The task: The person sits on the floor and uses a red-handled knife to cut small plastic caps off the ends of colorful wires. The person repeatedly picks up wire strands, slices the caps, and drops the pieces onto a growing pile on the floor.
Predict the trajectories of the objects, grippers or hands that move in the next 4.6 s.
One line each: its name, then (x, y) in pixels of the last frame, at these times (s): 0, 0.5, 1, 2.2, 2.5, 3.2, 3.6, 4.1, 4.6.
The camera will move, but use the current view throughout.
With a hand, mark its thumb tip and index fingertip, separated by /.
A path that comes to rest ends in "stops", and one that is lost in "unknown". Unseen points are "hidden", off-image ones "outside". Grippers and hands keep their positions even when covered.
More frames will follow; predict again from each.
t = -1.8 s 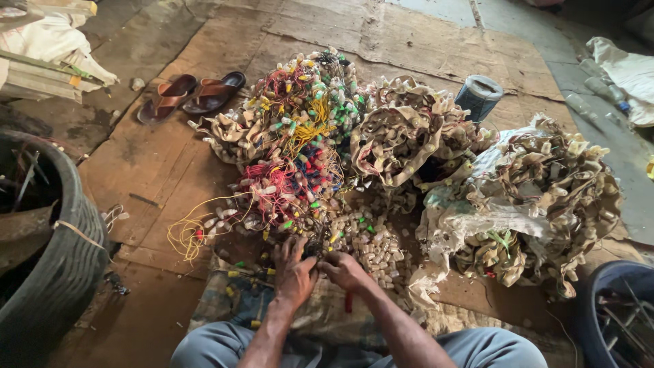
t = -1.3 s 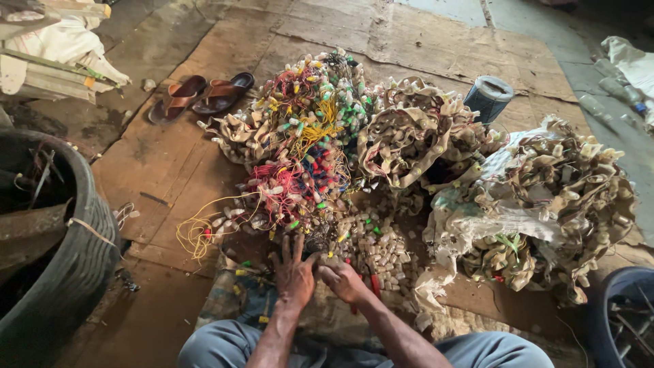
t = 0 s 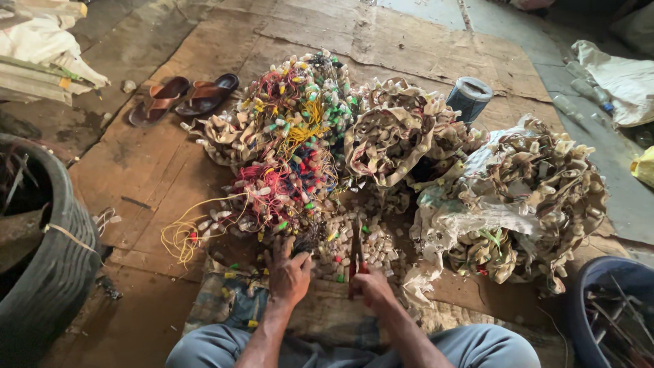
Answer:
red-handled cutters: (358, 264) (346, 289) (348, 291) (344, 287) (358, 273) (349, 287) (358, 290) stops
left hand: (310, 261)/(308, 254) (306, 256)/(303, 252) (310, 261)/(307, 256) (311, 262)/(309, 259) (312, 262)/(309, 253) (299, 243)/(292, 236) (317, 262)/(320, 250) (311, 265)/(316, 255) (314, 266)/(317, 259)
right hand: (356, 282)/(353, 281) (349, 307)/(352, 304) (352, 308)/(350, 304) (336, 295)/(342, 299) (351, 275)/(359, 288) (348, 288)/(352, 276) (323, 259)/(324, 258) (329, 258)/(325, 250) (341, 261)/(333, 258)

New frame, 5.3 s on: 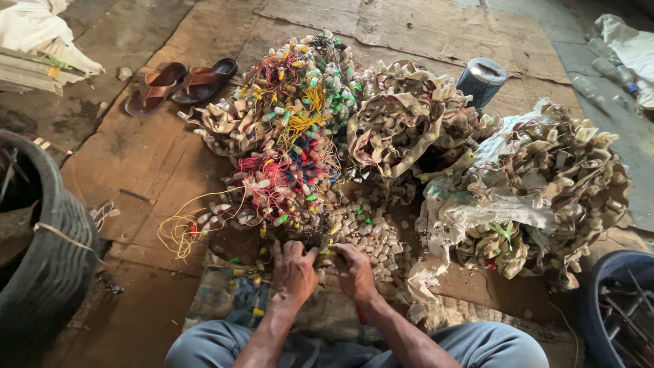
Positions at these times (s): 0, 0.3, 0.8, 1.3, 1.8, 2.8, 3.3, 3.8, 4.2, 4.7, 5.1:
dark wire bundle with yellow caps: (313, 245) (313, 246) (315, 246) (314, 247) (315, 247) (312, 246) (311, 248) (308, 257) stops
left hand: (311, 267)/(314, 249) (311, 273)/(317, 254) (320, 272)/(324, 254) (318, 270)/(320, 261) (318, 266)/(322, 253) (321, 264)/(319, 254) (313, 267)/(308, 253) (295, 258)/(291, 253) (284, 249)/(278, 246) (305, 264)/(294, 238) (298, 266)/(297, 256)
right hand: (332, 257)/(330, 247) (341, 257)/(337, 245) (334, 265)/(331, 253) (335, 263)/(330, 254) (336, 261)/(331, 253) (352, 245)/(346, 253) (334, 262)/(329, 244) (323, 270)/(323, 256) (324, 264)/(326, 251) (322, 259)/(322, 260) (340, 254)/(334, 263)

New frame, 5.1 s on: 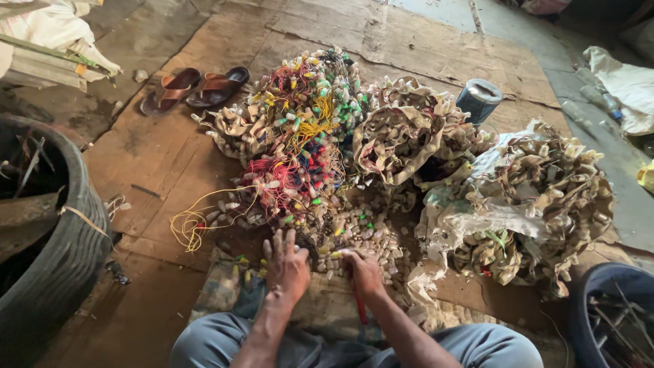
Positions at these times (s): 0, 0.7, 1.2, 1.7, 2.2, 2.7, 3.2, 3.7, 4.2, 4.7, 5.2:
red-handled cutters: (361, 290) (361, 290) (361, 290) (361, 290) (361, 290) (361, 290) (361, 290) (367, 266) (358, 276) (355, 275) (373, 262)
dark wire bundle with yellow caps: (312, 250) (320, 245) (321, 243) (319, 244) (319, 243) (319, 243) (315, 241) (317, 238) (318, 234) (317, 235) (316, 244)
left hand: (306, 260)/(305, 250) (327, 266)/(330, 257) (328, 262)/(333, 251) (329, 263)/(331, 251) (325, 261)/(326, 252) (328, 256)/(327, 251) (327, 255)/(324, 253) (326, 251)/(323, 250) (325, 249)/(323, 246) (327, 248)/(325, 245) (314, 245)/(313, 242)
right hand: (346, 250)/(340, 258) (340, 253)/(337, 259) (346, 260)/(342, 254) (347, 256)/(343, 254) (347, 249)/(343, 249) (356, 262)/(359, 261) (365, 287)/(372, 283) (369, 281)/(362, 281) (362, 296)/(366, 287) (345, 287)/(352, 294) (365, 268)/(370, 278)

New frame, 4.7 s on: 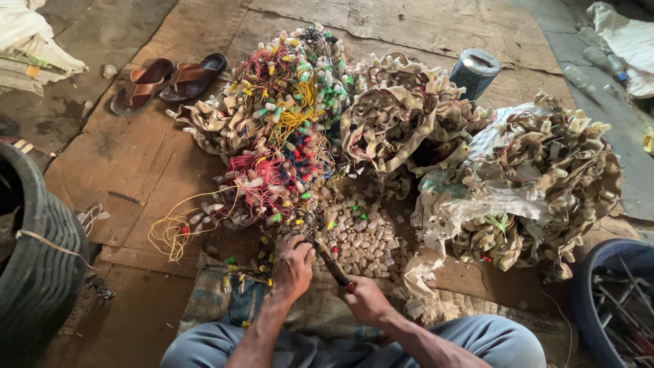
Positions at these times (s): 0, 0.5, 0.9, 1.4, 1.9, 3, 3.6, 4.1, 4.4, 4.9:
red-handled cutters: (343, 280) (362, 265) (361, 273) (364, 282) stops
dark wire bundle with yellow caps: (301, 238) (302, 247) (302, 244) (298, 247) (294, 249) (315, 259) (316, 255) stops
left hand: (313, 252)/(311, 248) (299, 248)/(299, 245) (306, 269)/(302, 258) (286, 273)/(289, 249) (271, 258)/(276, 238) (309, 269)/(312, 258) (309, 263)/(311, 256) (313, 264)/(311, 257) (315, 264)/(313, 252) (316, 267)/(317, 247)
right hand: (335, 291)/(343, 297) (356, 268)/(362, 277) (357, 269)/(369, 263) (296, 266)/(295, 254) (312, 251)/(306, 253) (325, 250)/(328, 255) (326, 257)/(318, 248) (328, 252)/(325, 252) (326, 255)/(322, 253) (330, 251)/(325, 254)

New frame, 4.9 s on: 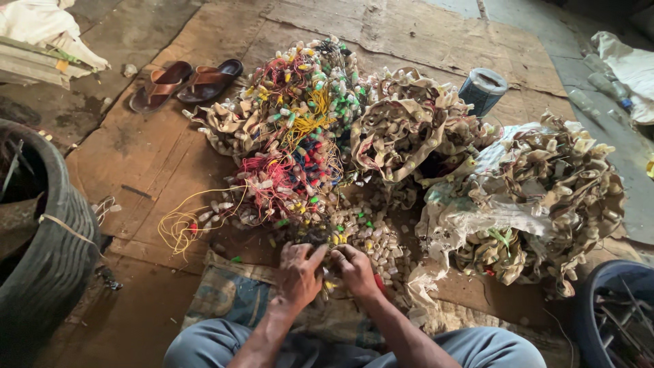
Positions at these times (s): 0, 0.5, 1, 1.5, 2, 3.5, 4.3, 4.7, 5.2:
red-handled cutters: (375, 278) (375, 278) (375, 278) (375, 278) (369, 286) (345, 288) (343, 287) (345, 287) (378, 263)
dark wire bundle with yellow caps: (326, 257) (330, 264) (322, 257) (322, 256) (322, 264) (319, 249) (317, 246) (317, 246) (321, 256)
left hand: (321, 268)/(323, 248) (312, 258)/(310, 251) (317, 268)/(318, 253) (315, 264)/(315, 257) (307, 257)/(306, 251) (308, 251)/(307, 244) (314, 256)/(312, 246) (313, 254)/(310, 245) (298, 251)/(297, 249)
right hand: (335, 253)/(330, 256) (365, 267)/(368, 267) (325, 259)/(324, 252) (329, 254)/(326, 258) (363, 287)/(377, 284) (350, 303)/(348, 293) (348, 308)/(348, 291) (343, 298)/(348, 294) (370, 270)/(367, 276)

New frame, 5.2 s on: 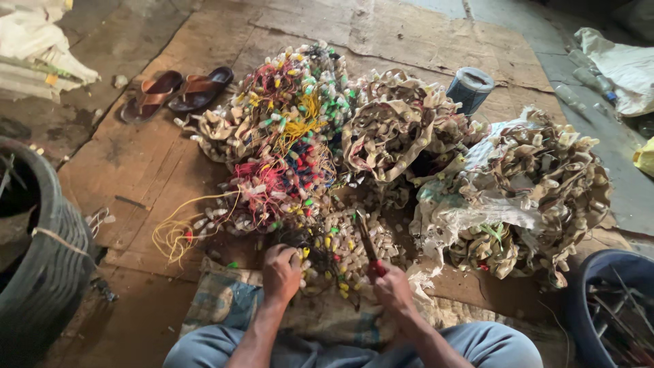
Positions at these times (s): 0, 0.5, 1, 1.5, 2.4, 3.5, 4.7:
red-handled cutters: (374, 261) (356, 261) (349, 278) (339, 289) stops
dark wire bundle with yellow caps: (318, 256) (308, 252) (316, 247) (313, 254) (297, 266) (304, 259) (284, 255)
left hand: (294, 251)/(294, 249) (281, 247)/(281, 242) (310, 257)/(304, 247) (310, 262)/(307, 251) (281, 256)/(278, 251) (279, 277)/(269, 246) (271, 250)/(255, 227)
right hand: (367, 268)/(364, 274) (352, 270)/(352, 275) (341, 291)/(343, 291) (348, 292)/(355, 279) (306, 243)/(308, 239) (331, 238)/(327, 237) (370, 240)/(362, 238)

